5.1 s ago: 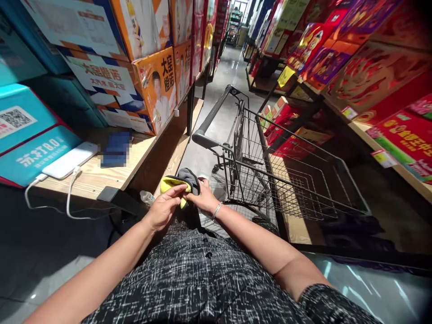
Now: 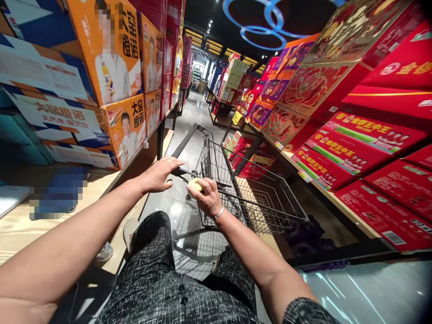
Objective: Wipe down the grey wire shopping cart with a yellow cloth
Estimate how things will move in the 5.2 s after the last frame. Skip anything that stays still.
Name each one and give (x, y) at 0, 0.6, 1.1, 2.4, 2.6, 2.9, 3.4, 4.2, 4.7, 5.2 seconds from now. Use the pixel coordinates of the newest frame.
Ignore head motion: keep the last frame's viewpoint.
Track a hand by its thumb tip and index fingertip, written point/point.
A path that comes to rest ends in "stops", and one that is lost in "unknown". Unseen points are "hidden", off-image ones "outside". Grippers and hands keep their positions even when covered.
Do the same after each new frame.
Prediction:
yellow and grey cloth: (195, 186) (216, 200) (231, 196) (203, 194) (210, 188) (212, 214) (220, 194) (208, 181) (228, 186) (207, 177)
grey wire shopping cart: (233, 189) (231, 187) (229, 186) (228, 184) (229, 184) (226, 184) (227, 184) (212, 175) (194, 168) (192, 167)
left hand: (171, 180)/(185, 164) (175, 178)/(183, 169) (196, 179)/(196, 173) (192, 174)/(195, 166) (193, 169)/(192, 167) (193, 172)/(190, 169) (190, 174)/(186, 173) (183, 169)/(183, 160) (181, 183)/(177, 178) (185, 183)/(179, 178)
right hand: (192, 191)/(185, 187) (210, 201)/(211, 196) (227, 198)/(232, 188) (202, 199)/(193, 196) (207, 195)/(197, 192) (212, 222)/(204, 217) (219, 199)/(214, 194) (206, 185)/(208, 172) (224, 187)/(227, 179) (201, 182)/(207, 167)

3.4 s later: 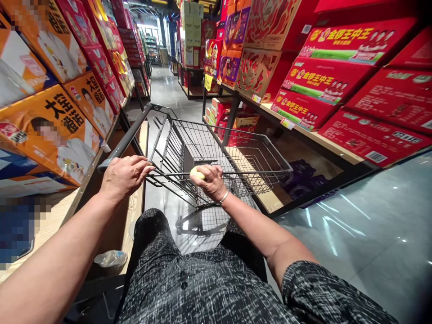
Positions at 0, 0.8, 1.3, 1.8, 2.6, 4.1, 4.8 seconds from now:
yellow and grey cloth: (198, 174) (181, 165) (208, 162) (180, 161) (177, 161) (194, 172) (200, 165)
grey wire shopping cart: (206, 160) (187, 156) (165, 154) (159, 153) (167, 153) (182, 154) (183, 147)
left hand: (152, 166)/(151, 166) (145, 162)/(144, 153) (154, 177)/(148, 173) (158, 176)/(150, 173) (158, 178)/(151, 173) (164, 167)/(158, 167) (176, 177)/(182, 160)
right hand: (199, 179)/(190, 176) (182, 170)/(178, 156) (204, 165)/(204, 155) (176, 168)/(175, 151) (178, 170)/(165, 167) (197, 182)/(186, 181) (198, 176)/(188, 172)

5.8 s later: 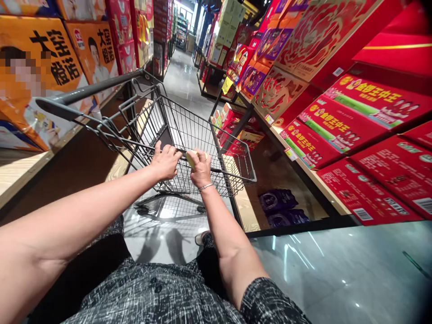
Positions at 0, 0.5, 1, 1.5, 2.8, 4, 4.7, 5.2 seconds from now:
yellow and grey cloth: (192, 159) (233, 171) (198, 172) (209, 176) (224, 175) (195, 204) (188, 205) (226, 185)
grey wire shopping cart: (186, 142) (185, 142) (186, 140) (189, 142) (193, 136) (185, 148) (187, 149) (189, 152)
left hand: (177, 169)/(182, 156) (179, 167)/(186, 158) (171, 155)/(177, 145) (174, 154)/(177, 142) (189, 157)/(193, 149) (191, 189)/(191, 185) (184, 175)/(182, 175) (178, 190)/(178, 191)
right hand: (199, 169)/(190, 153) (236, 180)/(231, 165) (196, 182)/(187, 177) (204, 186)/(197, 179) (218, 181)/(213, 174) (191, 219)/(178, 209) (185, 219)/(173, 212) (223, 195)/(213, 182)

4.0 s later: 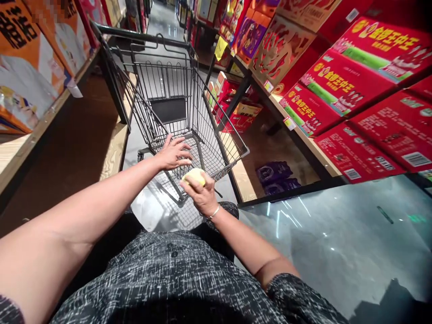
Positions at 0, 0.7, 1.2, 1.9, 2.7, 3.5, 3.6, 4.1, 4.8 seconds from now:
yellow and grey cloth: (195, 177) (189, 179) (225, 157) (179, 166) (185, 163) (181, 168) (188, 161) (180, 183) (181, 166)
left hand: (190, 163)/(190, 160) (182, 151)/(180, 151) (177, 165)/(177, 167) (168, 152)/(173, 160) (162, 155)/(163, 159) (149, 153)/(155, 155) (149, 153)/(156, 151) (168, 165)/(170, 159) (165, 157)/(169, 157)
right hand: (193, 191)/(180, 183) (188, 192)/(175, 186) (222, 168)/(211, 155) (174, 179)/(163, 175) (185, 170)/(173, 164) (181, 177)/(170, 173) (186, 173)/(175, 168) (180, 191)/(172, 189) (180, 175)/(168, 170)

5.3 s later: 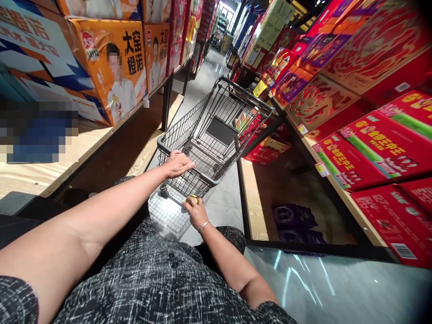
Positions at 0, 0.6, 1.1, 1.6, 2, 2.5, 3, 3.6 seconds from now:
yellow and grey cloth: (193, 199) (225, 171) (215, 173) (180, 194) (206, 170) (187, 194) (213, 157) (227, 145)
grey wire shopping cart: (211, 146) (208, 146) (206, 145) (206, 144) (209, 143) (206, 142) (207, 137) (204, 141)
left hand: (193, 163)/(193, 169) (194, 165)/(185, 168) (188, 162)/(190, 163) (192, 165)/(189, 170) (192, 164)/(183, 168) (191, 165)/(182, 168) (203, 175)/(200, 170) (190, 168)/(190, 168)
right hand: (188, 208)/(182, 203) (229, 175)/(221, 171) (216, 182)/(212, 167) (180, 202)/(173, 201) (206, 180)/(202, 170) (193, 198)/(189, 190) (214, 161)/(206, 154) (228, 149)/(224, 144)

